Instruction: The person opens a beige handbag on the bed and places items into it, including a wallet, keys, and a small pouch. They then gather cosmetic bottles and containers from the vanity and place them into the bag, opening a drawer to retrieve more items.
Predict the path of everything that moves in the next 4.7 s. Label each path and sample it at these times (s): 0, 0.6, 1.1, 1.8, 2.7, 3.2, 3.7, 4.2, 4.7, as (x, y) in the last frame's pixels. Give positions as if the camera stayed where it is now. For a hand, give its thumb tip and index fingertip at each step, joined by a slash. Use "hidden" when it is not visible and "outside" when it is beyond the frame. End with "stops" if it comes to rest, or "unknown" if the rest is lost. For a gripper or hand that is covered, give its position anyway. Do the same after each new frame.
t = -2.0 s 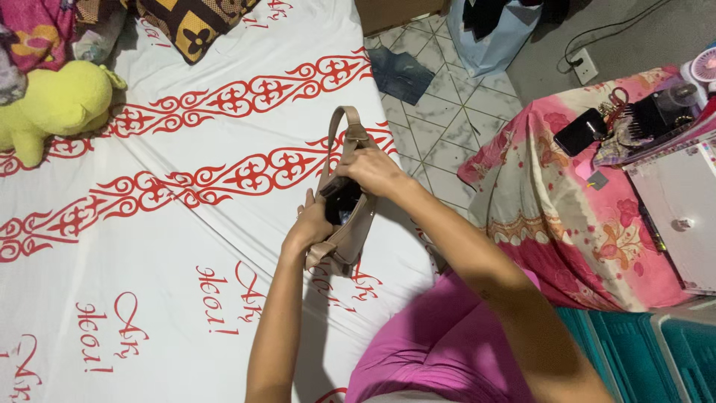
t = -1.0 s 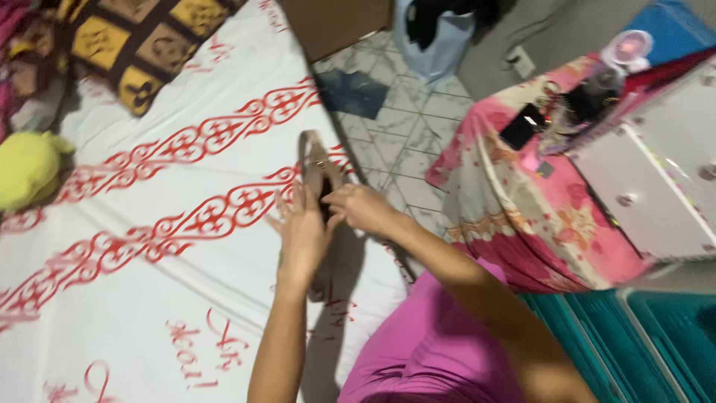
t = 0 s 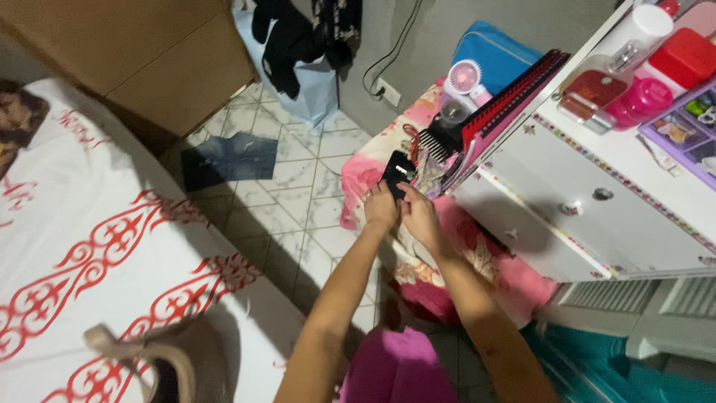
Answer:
beige handbag: (179, 364) (179, 364) (179, 364) (190, 402) (179, 386) (170, 390) (174, 387) (166, 379) (162, 375)
black smartphone: (397, 175) (386, 184) (359, 207) outside outside (142, 394) outside (154, 395) hidden
left hand: (399, 202)/(381, 180) (399, 213)/(365, 187) (371, 241)/(337, 210) outside outside outside (196, 373)/(185, 370) (179, 399)/(186, 401) outside
right hand: (405, 202)/(400, 184) (409, 197)/(407, 174) (361, 200)/(356, 188) outside/(92, 398) outside (136, 385)/(117, 395) (145, 377)/(119, 399) (150, 373)/(139, 382) outside

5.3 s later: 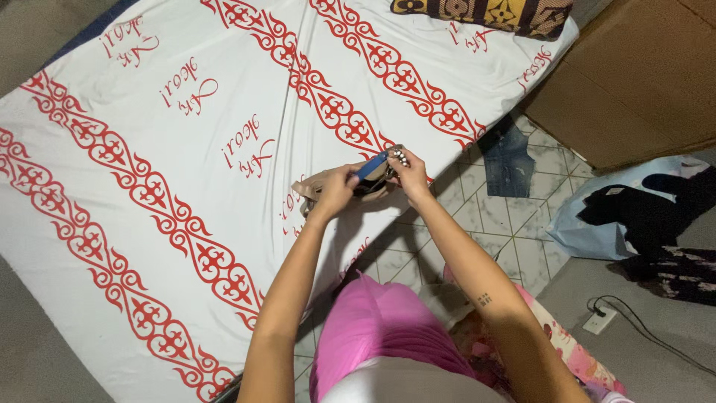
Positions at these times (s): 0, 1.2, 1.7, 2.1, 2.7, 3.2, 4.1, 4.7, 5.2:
beige handbag: (349, 188) (349, 188) (349, 188) (349, 188) (349, 188) (375, 186) (331, 251) (309, 247) (303, 273)
keys with blue keychain: (381, 161) (484, 79) (465, 72) (472, 71) (490, 62) (505, 54) hidden hidden hidden
left hand: (360, 178)/(358, 168) (461, 112)/(458, 98) (444, 113)/(432, 101) (451, 109)/(447, 100) (455, 89)/(454, 81) (340, 192)/(332, 185) (336, 283)/(338, 285) (320, 282)/(318, 282) (324, 301)/(316, 307)
right hand: (390, 160)/(388, 155) (461, 101)/(458, 102) (430, 108)/(428, 105) (445, 96)/(445, 99) (494, 78)/(508, 64) (378, 172)/(366, 163) (307, 225)/(305, 225) (282, 236)/(276, 241) (278, 273)/(273, 281)

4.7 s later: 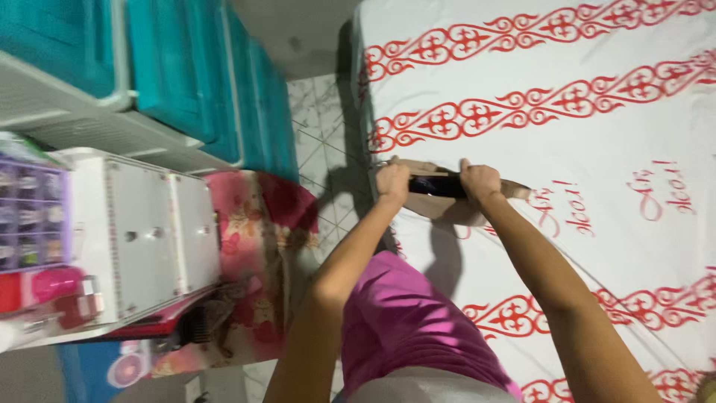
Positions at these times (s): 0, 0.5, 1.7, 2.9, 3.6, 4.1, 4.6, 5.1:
beige handbag: (436, 193) (425, 167) (413, 164) (431, 158) (418, 149) stops
bunch of brown hair clips: hidden (157, 362) (157, 362) (157, 362) (157, 362) (137, 348) (117, 333) (97, 319)
left hand: (397, 176)/(399, 175) (382, 163)/(385, 153) (368, 159)/(379, 139) (333, 160)/(321, 142) (215, 287)/(204, 286) (189, 322)/(166, 335) (181, 334)/(160, 343) (109, 313)/(91, 304)
right hand: (467, 178)/(467, 169) (441, 147)/(438, 137) (447, 160)/(430, 147) (341, 155)/(336, 129) (222, 265)/(187, 255) (196, 284)/(174, 284) (207, 262)/(192, 258) (207, 256)/(195, 245)

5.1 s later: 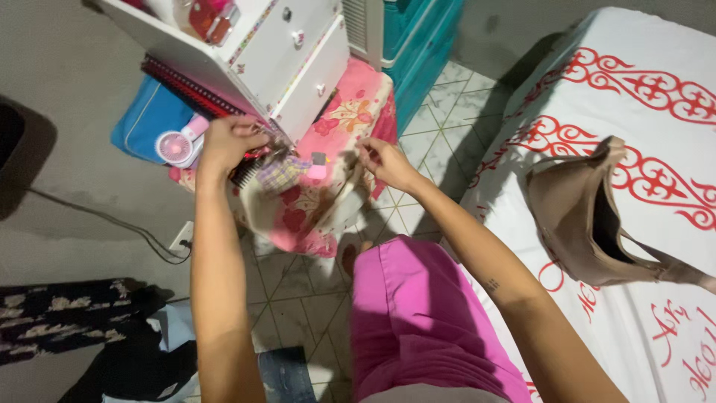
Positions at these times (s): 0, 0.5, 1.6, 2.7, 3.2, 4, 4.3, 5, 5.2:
beige handbag: (587, 222) (587, 222) (569, 244) (563, 251) (579, 260) (618, 270) (618, 270) (618, 270) (611, 258)
bunch of brown hair clips: (260, 139) (491, 155) (627, 232) (628, 243) (593, 239) hidden hidden hidden hidden
pale coiled hair tie: hidden hidden hidden hidden hidden (593, 221) (661, 252) (679, 255) (681, 252)
left hand: (264, 142)/(256, 123) (473, 144)/(481, 123) (572, 210)/(568, 175) (551, 214)/(546, 214) (563, 200)/(572, 177) (636, 202)/(630, 198) (673, 238)/(676, 220) (711, 264)/outside (633, 230)/(617, 213)
right hand: (363, 163)/(360, 146) (491, 157)/(489, 139) (630, 239)/(647, 218) (634, 245)/(647, 226) (597, 240)/(601, 222) (692, 227)/(701, 214) (635, 255)/(667, 231) (672, 267)/(679, 256) (674, 262)/(691, 259)

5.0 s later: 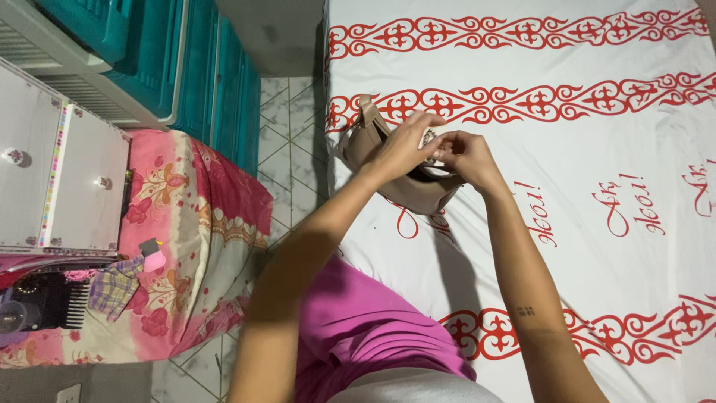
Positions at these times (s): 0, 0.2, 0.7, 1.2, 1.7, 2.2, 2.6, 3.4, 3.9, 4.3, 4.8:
beige handbag: (405, 174) (407, 170) (397, 179) (395, 173) (394, 169) (388, 161) (403, 154) (433, 139) stops
pale coiled hair tie: (430, 143) (441, 140) (399, 154) hidden hidden hidden hidden hidden hidden hidden hidden
small pink item with gray tag: (153, 257) (153, 257) (153, 257) (153, 257) (153, 257) (153, 257) (153, 257) (153, 257) (201, 204) (242, 158) (297, 96)
left hand: (441, 138)/(442, 119) (406, 142)/(393, 136) (369, 137)/(363, 131) (373, 137)/(369, 124) (355, 148)/(362, 135) (354, 139)/(357, 124) (377, 126)/(384, 99) (211, 128)/(201, 124) (175, 209)/(170, 204) (163, 211)/(159, 208) (344, 104)/(341, 94)
right hand: (434, 154)/(438, 144) (439, 150)/(450, 142) (403, 162)/(411, 151) (419, 175)/(418, 168) (425, 180)/(435, 153) (447, 162)/(444, 155) (428, 150)/(429, 129) (257, 122)/(246, 109) (190, 190)/(175, 177) (212, 194)/(203, 186) (338, 113)/(339, 93)

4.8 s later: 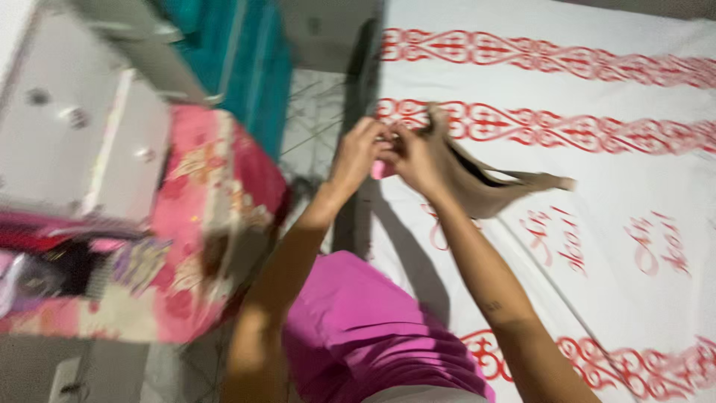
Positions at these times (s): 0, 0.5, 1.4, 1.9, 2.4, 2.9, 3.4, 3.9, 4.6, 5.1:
beige handbag: (472, 179) (457, 188) (440, 196) (453, 210) stops
small pink item with gray tag: (381, 167) (513, 176) hidden hidden hidden hidden hidden hidden hidden hidden
purple and yellow plaid cloth pouch: (140, 264) (140, 264) (140, 264) (140, 264) (145, 308) (208, 239) (362, 219) (399, 212) (423, 224) (464, 196)
left hand: (388, 145)/(386, 135) (439, 145)/(431, 137) (422, 163)/(434, 139) (299, 185)/(287, 160) (156, 310)/(136, 308) (194, 235)/(189, 224) (357, 201)/(359, 196) (384, 200)/(384, 191) (403, 225)/(417, 190) (402, 244)/(422, 226)
right hand: (380, 152)/(382, 133) (482, 168)/(491, 168) (438, 169)/(434, 161) (347, 151)/(345, 119) (220, 286)/(197, 282) (245, 230)/(237, 212) (390, 200)/(393, 172) (423, 198)/(425, 191) (427, 210)/(423, 197) (497, 157)/(502, 150)

